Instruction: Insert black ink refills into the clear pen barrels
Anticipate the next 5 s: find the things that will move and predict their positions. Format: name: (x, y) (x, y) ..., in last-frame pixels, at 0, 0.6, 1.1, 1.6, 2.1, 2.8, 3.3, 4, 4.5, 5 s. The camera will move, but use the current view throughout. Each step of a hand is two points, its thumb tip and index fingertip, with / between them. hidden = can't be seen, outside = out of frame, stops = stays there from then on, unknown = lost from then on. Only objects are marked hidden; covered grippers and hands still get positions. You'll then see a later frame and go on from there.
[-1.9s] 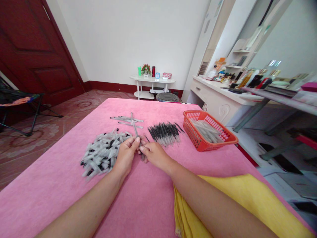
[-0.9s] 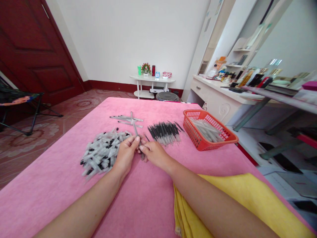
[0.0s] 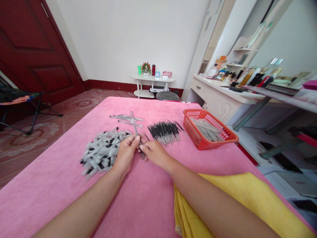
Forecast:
left hand: (141, 137)/(144, 138) (141, 137)/(144, 138) (141, 138)/(144, 138) (141, 137)/(144, 137) (140, 138)/(144, 137) (140, 137)/(144, 137) (141, 137)/(144, 138) (141, 137)/(143, 139) (140, 138)/(142, 140) (138, 136)/(138, 140)

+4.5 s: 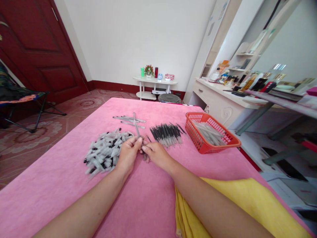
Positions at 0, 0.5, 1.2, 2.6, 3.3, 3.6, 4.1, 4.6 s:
clear pen barrel: (139, 135) (136, 133) (127, 135) (126, 134) (136, 135) (139, 138) (144, 139) (162, 135)
black ink refill: hidden hidden (146, 146) (160, 149) hidden hidden hidden hidden
left hand: (144, 139)/(145, 141) (142, 138)/(141, 142) (133, 134)/(135, 140) (130, 134)/(133, 137) (143, 137)/(144, 141) (145, 138)/(146, 144) (147, 140)/(151, 143) (150, 143)/(154, 138)
right hand: (143, 148)/(142, 156) (140, 151)/(144, 155) (139, 149)/(144, 151) (169, 161)/(172, 164) (156, 177)/(157, 171) (161, 171)/(157, 174) (150, 145)/(151, 142) (160, 146)/(163, 147)

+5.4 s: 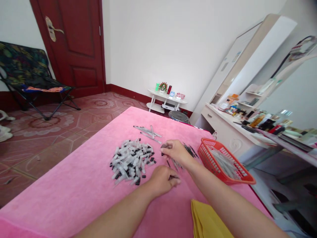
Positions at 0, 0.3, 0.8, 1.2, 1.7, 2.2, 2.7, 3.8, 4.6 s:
clear pen barrel: (152, 131) (152, 131) (154, 130) (174, 154) (158, 150) stops
left hand: (180, 182)/(180, 184) (180, 180)/(180, 182) (178, 178)/(179, 180) (165, 161)/(167, 149) (166, 154)/(167, 154) (168, 155)/(167, 156) (166, 154)/(166, 157) (167, 154)/(166, 157) (168, 156)/(167, 159)
right hand: (161, 150)/(162, 151) (153, 135)/(154, 135) (156, 135)/(157, 133) (177, 156)/(177, 153) (181, 151)/(179, 155) (174, 158)/(171, 167) (174, 158)/(172, 167) (174, 161)/(172, 168) (172, 162)/(172, 166)

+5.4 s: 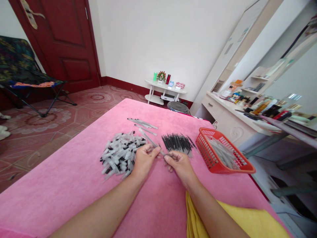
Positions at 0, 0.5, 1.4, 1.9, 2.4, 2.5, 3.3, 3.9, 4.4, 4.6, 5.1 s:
clear pen barrel: (151, 141) (145, 140) (144, 139) (169, 157) (169, 146) (169, 142) (156, 147) (151, 141) (159, 140) (162, 143) (214, 134)
left hand: (162, 148)/(159, 152) (151, 142)/(151, 146) (154, 143)/(156, 148) (175, 166)/(174, 171) (153, 144)/(158, 148) (159, 146)/(160, 145) (163, 149)/(164, 154) (159, 146)/(158, 149) (164, 148)/(168, 155) (168, 152)/(169, 156) (170, 154)/(172, 161)
right hand: (164, 156)/(166, 160) (161, 159)/(162, 158) (192, 160)/(194, 166) (176, 152)/(173, 146) (187, 145)/(186, 146) (184, 146)/(183, 147) (165, 162)/(163, 161) (165, 167)/(166, 172) (139, 159)/(139, 148) (160, 145)/(162, 135) (217, 130)/(213, 131)

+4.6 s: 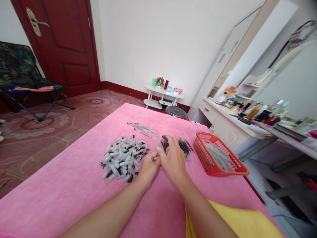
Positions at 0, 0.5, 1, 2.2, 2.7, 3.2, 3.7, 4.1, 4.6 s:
clear pen barrel: (161, 147) (209, 137) (212, 152) hidden hidden hidden hidden hidden hidden
clear pen barrel: (145, 134) (145, 134) (145, 134) (153, 149) (153, 151) (157, 146) (169, 164) (155, 154) (154, 151)
left hand: (166, 155)/(168, 160) (169, 157)/(171, 164) (168, 156)/(169, 163) (159, 150)/(163, 147) (160, 152)/(162, 156) (160, 153)/(166, 161) (171, 160)/(173, 176) (164, 154)/(165, 150) (159, 151)/(160, 151)
right hand: (159, 149)/(161, 139) (211, 134)/(208, 135) (209, 144)/(205, 143) (165, 156)/(163, 162) (162, 162)/(160, 164) (163, 158)/(161, 159) (179, 145)/(175, 148) (174, 149)/(168, 153) (173, 150)/(171, 161)

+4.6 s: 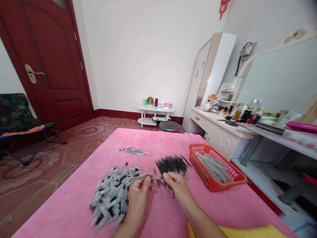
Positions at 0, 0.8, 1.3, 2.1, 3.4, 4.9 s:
clear pen barrel: (147, 178) (146, 178) (146, 178) (146, 177) (154, 180) hidden
black ink refill: (156, 176) (156, 176) (156, 176) (156, 176) (156, 176) (165, 182)
left hand: (151, 177)/(152, 176) (150, 177)/(151, 176) (150, 177)/(151, 177) (147, 176)/(149, 176) (159, 181)/(159, 191) (171, 203)/(166, 178)
right hand: (164, 173)/(165, 185) (161, 178)/(161, 179) (161, 177)/(164, 184) (162, 182)/(163, 180) (172, 180)/(175, 183) (159, 169)/(160, 171)

